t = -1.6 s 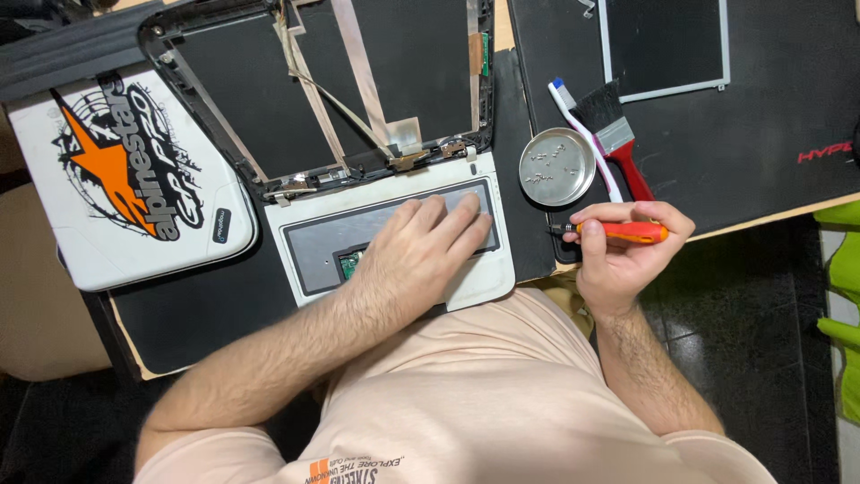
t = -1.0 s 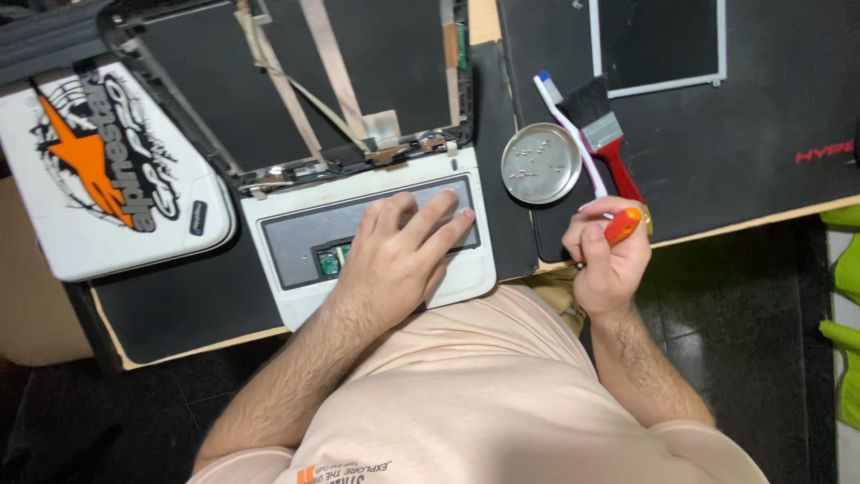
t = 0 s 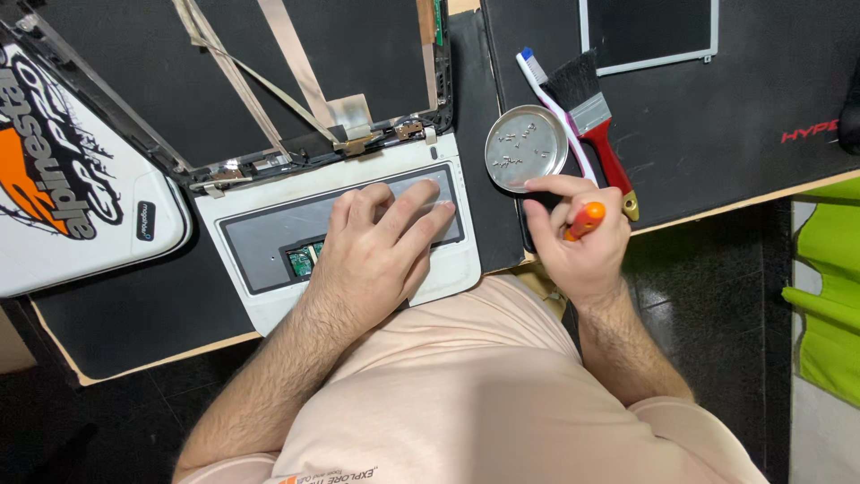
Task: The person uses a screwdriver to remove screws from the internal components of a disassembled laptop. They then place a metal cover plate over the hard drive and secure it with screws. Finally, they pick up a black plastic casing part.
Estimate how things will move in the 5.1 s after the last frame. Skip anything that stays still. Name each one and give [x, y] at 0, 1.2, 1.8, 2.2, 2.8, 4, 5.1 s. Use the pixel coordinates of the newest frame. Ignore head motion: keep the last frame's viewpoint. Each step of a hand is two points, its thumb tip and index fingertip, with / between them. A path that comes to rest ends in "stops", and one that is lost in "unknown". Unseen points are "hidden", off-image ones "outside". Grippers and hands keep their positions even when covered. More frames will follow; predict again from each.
orange-handled screwdriver: [585, 221] [584, 188] [579, 177] [611, 161] [581, 157] [516, 212] [498, 220]
left hand: [421, 232]/[447, 210] [420, 233]/[446, 209] [419, 232]/[444, 209] [420, 232]/[444, 209] [420, 233]/[445, 209] [426, 233]/[423, 192] [426, 225]/[420, 220]
right hand: [525, 197]/[570, 221] [552, 182]/[571, 172] [556, 177]/[557, 173] [586, 144]/[612, 145] [552, 140]/[592, 145] [489, 210]/[541, 186] [468, 222]/[514, 199]

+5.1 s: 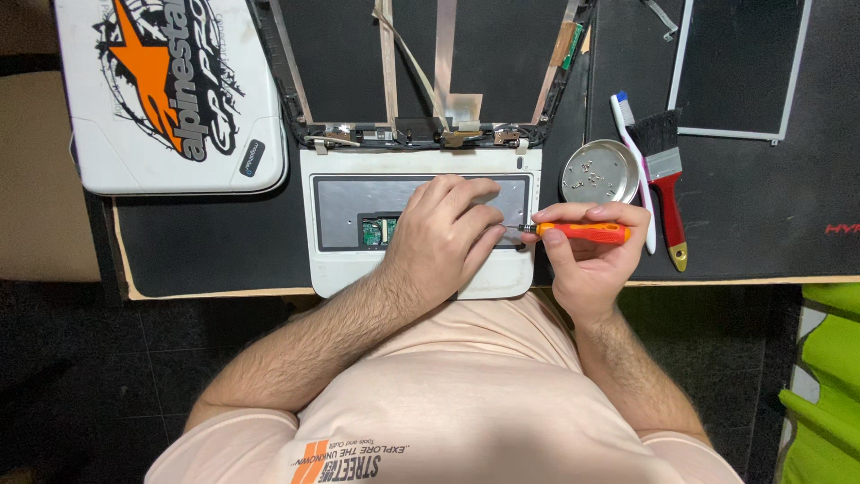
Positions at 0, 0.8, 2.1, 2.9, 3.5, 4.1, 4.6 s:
orange-handled screwdriver: [575, 233] [575, 231] [565, 222] [570, 222] [571, 214] [566, 212] [561, 214]
right hand: [547, 228]/[594, 217] [549, 231]/[596, 217] [541, 228]/[620, 201] [542, 231]/[629, 204] [550, 218]/[634, 199] [547, 215]/[619, 193] [541, 219]/[603, 198]

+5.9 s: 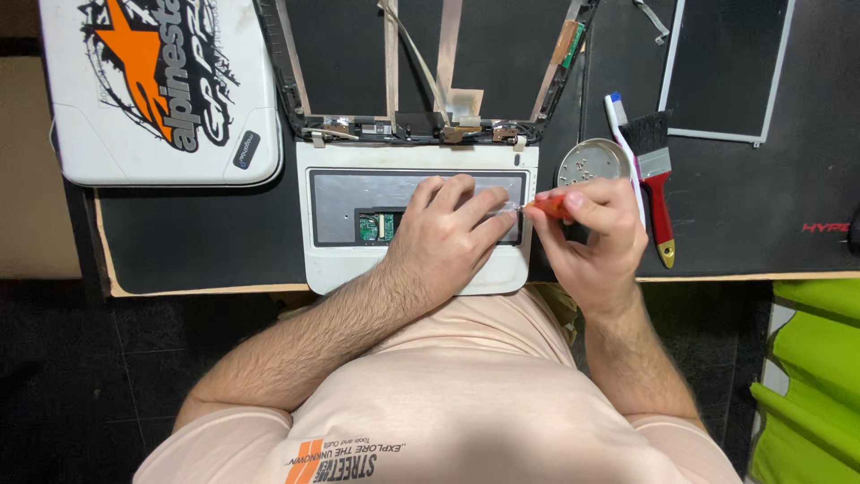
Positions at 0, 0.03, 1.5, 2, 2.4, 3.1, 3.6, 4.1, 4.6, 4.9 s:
orange-handled screwdriver: [548, 206] [549, 205] [554, 205] [552, 207] [553, 215] [555, 215] [554, 219] [589, 252] [589, 225] [603, 230]
left hand: [504, 219]/[508, 217] [504, 219]/[508, 217] [538, 214]/[539, 214] [554, 222]/[550, 210] [542, 221]/[543, 222] [552, 225]/[536, 217] [545, 225]/[540, 217] [401, 230]/[409, 229] [344, 202]/[344, 201] [313, 212]/[312, 196]
right hand: [538, 203]/[569, 197] [538, 203]/[570, 196] [545, 201]/[572, 200] [544, 206]/[569, 199] [542, 215]/[560, 204] [535, 212]/[559, 192] [533, 217]/[554, 198] [589, 257]/[598, 229] [576, 210]/[579, 208] [575, 235]/[603, 214]

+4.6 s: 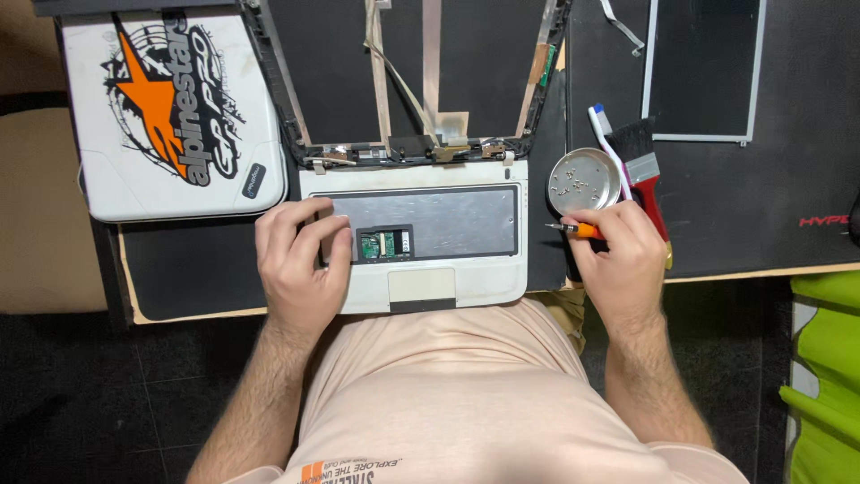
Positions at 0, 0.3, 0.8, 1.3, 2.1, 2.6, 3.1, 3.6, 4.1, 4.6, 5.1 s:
orange-handled screwdriver: [582, 230] [595, 234] [579, 257] [577, 245] [616, 234] [625, 235] stops
disassembled white laptop: [413, 167] [413, 167] [413, 167] [413, 167] [413, 167] [413, 167] [417, 169] [416, 248] [440, 319] [435, 318] [426, 286]
left hand: [344, 222]/[344, 221] [316, 233]/[314, 218] [310, 237]/[294, 210] [312, 233]/[297, 199] [310, 232]/[295, 198] [301, 230]/[295, 201] [321, 163]/[265, 99] [287, 203]/[282, 152] [321, 272]/[330, 233] [304, 265]/[301, 232] [291, 221]/[286, 193]
right hand: [568, 217]/[571, 214] [569, 240]/[594, 218] [574, 263]/[578, 246] [577, 255]/[583, 241] [615, 240]/[619, 228] [573, 264]/[571, 262] [510, 295]/[515, 269] [567, 409]/[575, 342] [621, 470]/[594, 387] [617, 466]/[586, 393] [594, 437]/[574, 371]

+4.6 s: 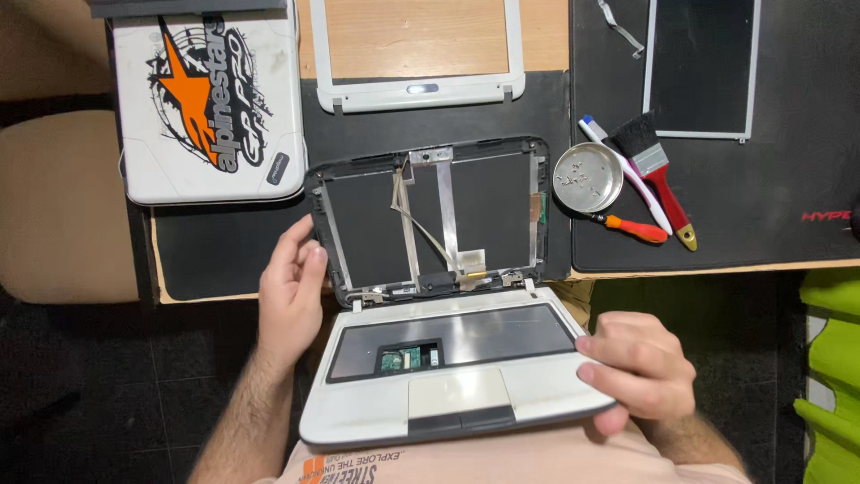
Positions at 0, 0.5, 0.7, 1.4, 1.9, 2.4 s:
disassembled white laptop: [441, 298] [433, 270] [433, 270] [428, 271] [436, 274] [436, 266]
silver-framed LCD panel: [701, 59] [701, 59] [701, 59] [706, 54] [741, 49] [663, 156]
left hand: [318, 251]/[316, 221] [307, 209]/[303, 184] [305, 211]/[312, 190] [324, 219]/[324, 184] [323, 208]/[343, 183] [318, 199]/[342, 175]
right hand: [613, 431]/[584, 368] [591, 407]/[572, 348] [617, 438]/[561, 347] [641, 105]/[748, 35] [781, 57]/[835, 6] [777, 232]/[792, 238]

